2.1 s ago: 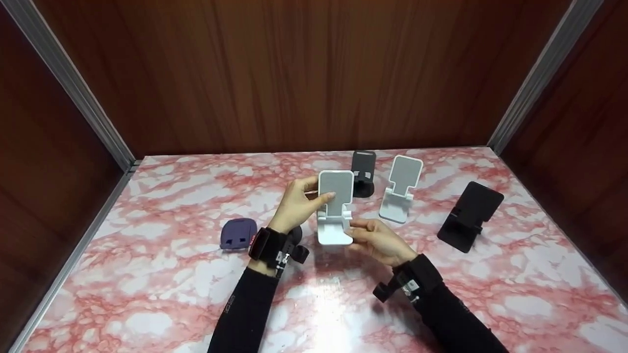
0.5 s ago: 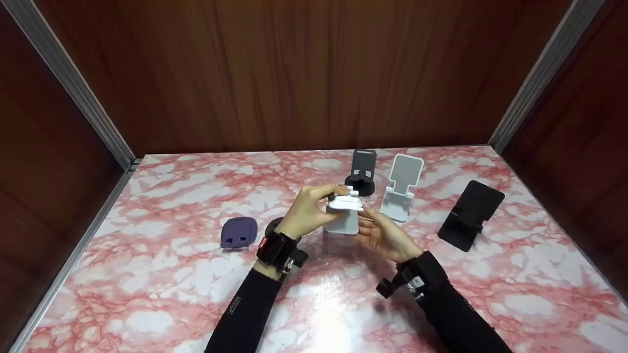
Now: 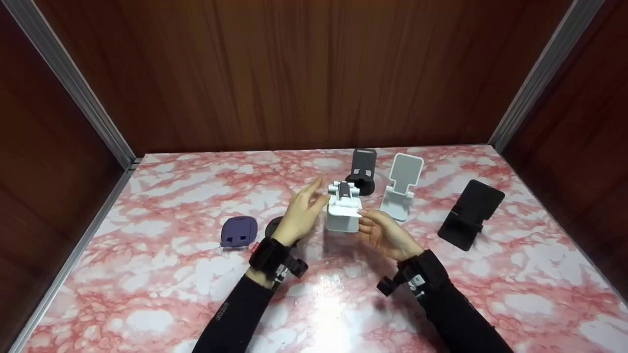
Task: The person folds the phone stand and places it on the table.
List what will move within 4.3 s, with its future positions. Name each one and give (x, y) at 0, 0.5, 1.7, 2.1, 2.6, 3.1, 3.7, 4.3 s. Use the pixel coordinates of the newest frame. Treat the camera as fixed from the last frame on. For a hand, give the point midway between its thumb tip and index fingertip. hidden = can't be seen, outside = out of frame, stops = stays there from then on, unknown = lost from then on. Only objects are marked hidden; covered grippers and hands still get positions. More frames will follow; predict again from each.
white folding phone stand: (343, 208) (343, 209) (336, 215) (326, 230) stops
left hand: (331, 182) (335, 200) (313, 195) (295, 199) unknown
right hand: (362, 210) (358, 211) (352, 218) (342, 228) (338, 228) (347, 224) (357, 210) (382, 198)

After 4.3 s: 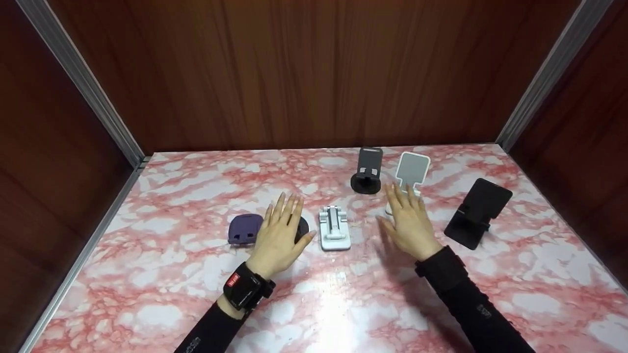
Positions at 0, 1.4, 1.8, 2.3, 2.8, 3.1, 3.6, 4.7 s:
white folding phone stand: (409, 180) (407, 185) (407, 187) (389, 195) (363, 207) (356, 211) (360, 214) (360, 219)
right hand: (388, 196) (424, 173) (425, 173) (410, 180) (385, 189) (376, 193) (368, 191) (373, 195)

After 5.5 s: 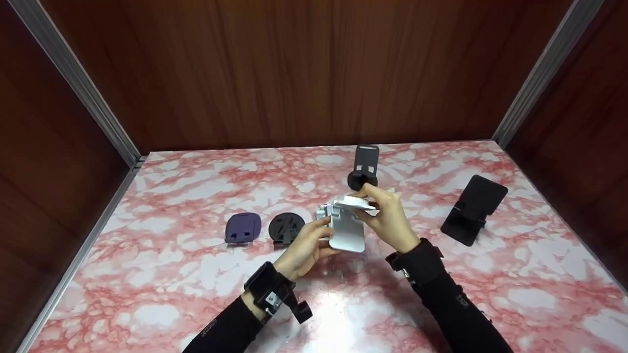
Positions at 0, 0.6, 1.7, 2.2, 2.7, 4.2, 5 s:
white folding phone stand: (349, 222) (346, 222) (336, 212) (338, 210) (338, 210) (361, 207) (372, 218)
left hand: (340, 220) (342, 213) (332, 207) (334, 209) (333, 211) (329, 202) (323, 206)
right hand: (359, 204) (349, 211) (356, 201) (357, 204) (355, 209) (376, 214) (386, 222)

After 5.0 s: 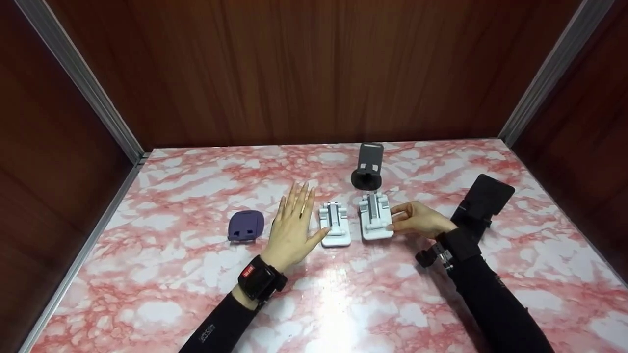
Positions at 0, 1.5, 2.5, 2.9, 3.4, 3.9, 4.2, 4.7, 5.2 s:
dark gray round-base phone stand: (368, 167) (368, 167) (368, 167) (367, 167) (368, 165) (363, 160) (354, 171) (346, 190) (350, 195)
right hand: (390, 221) (400, 206) (390, 162) (383, 164) (385, 159) (384, 154) (376, 163) (367, 183) (362, 185)

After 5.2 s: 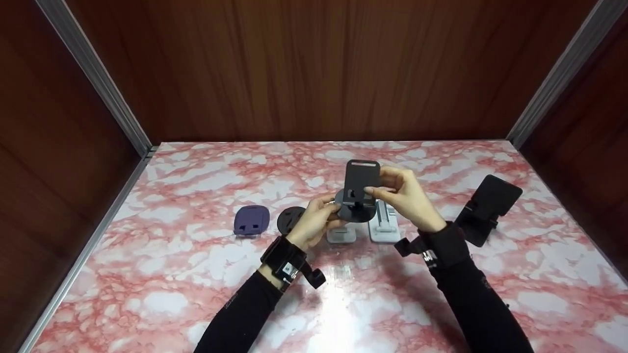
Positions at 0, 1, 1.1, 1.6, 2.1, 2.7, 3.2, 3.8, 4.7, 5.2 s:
left hand: (350, 197) (346, 189) (346, 189) (347, 188) (344, 184) (346, 184) (344, 179) (351, 183) stops
right hand: (369, 182) (376, 187) (377, 188) (380, 188) (382, 195) (372, 204) (372, 189) (370, 185) (367, 191) (367, 194)

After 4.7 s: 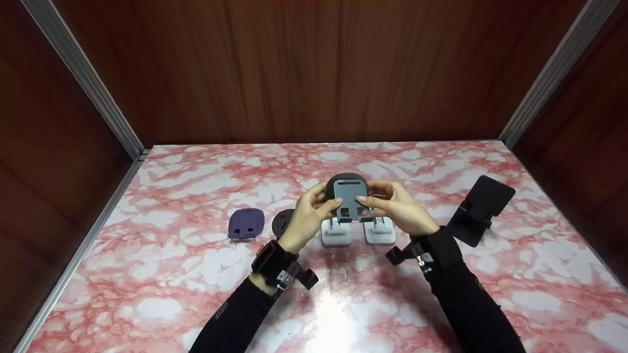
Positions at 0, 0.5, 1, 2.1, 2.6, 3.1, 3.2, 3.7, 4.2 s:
dark gray round-base phone stand: (348, 197) (349, 198) (349, 200) (386, 182) (408, 198) (417, 215) (418, 217) (417, 223) (414, 224)
right hand: (362, 193) (362, 196) (362, 197) (397, 179) (422, 189) (427, 203) (428, 205) (428, 213) (428, 214)

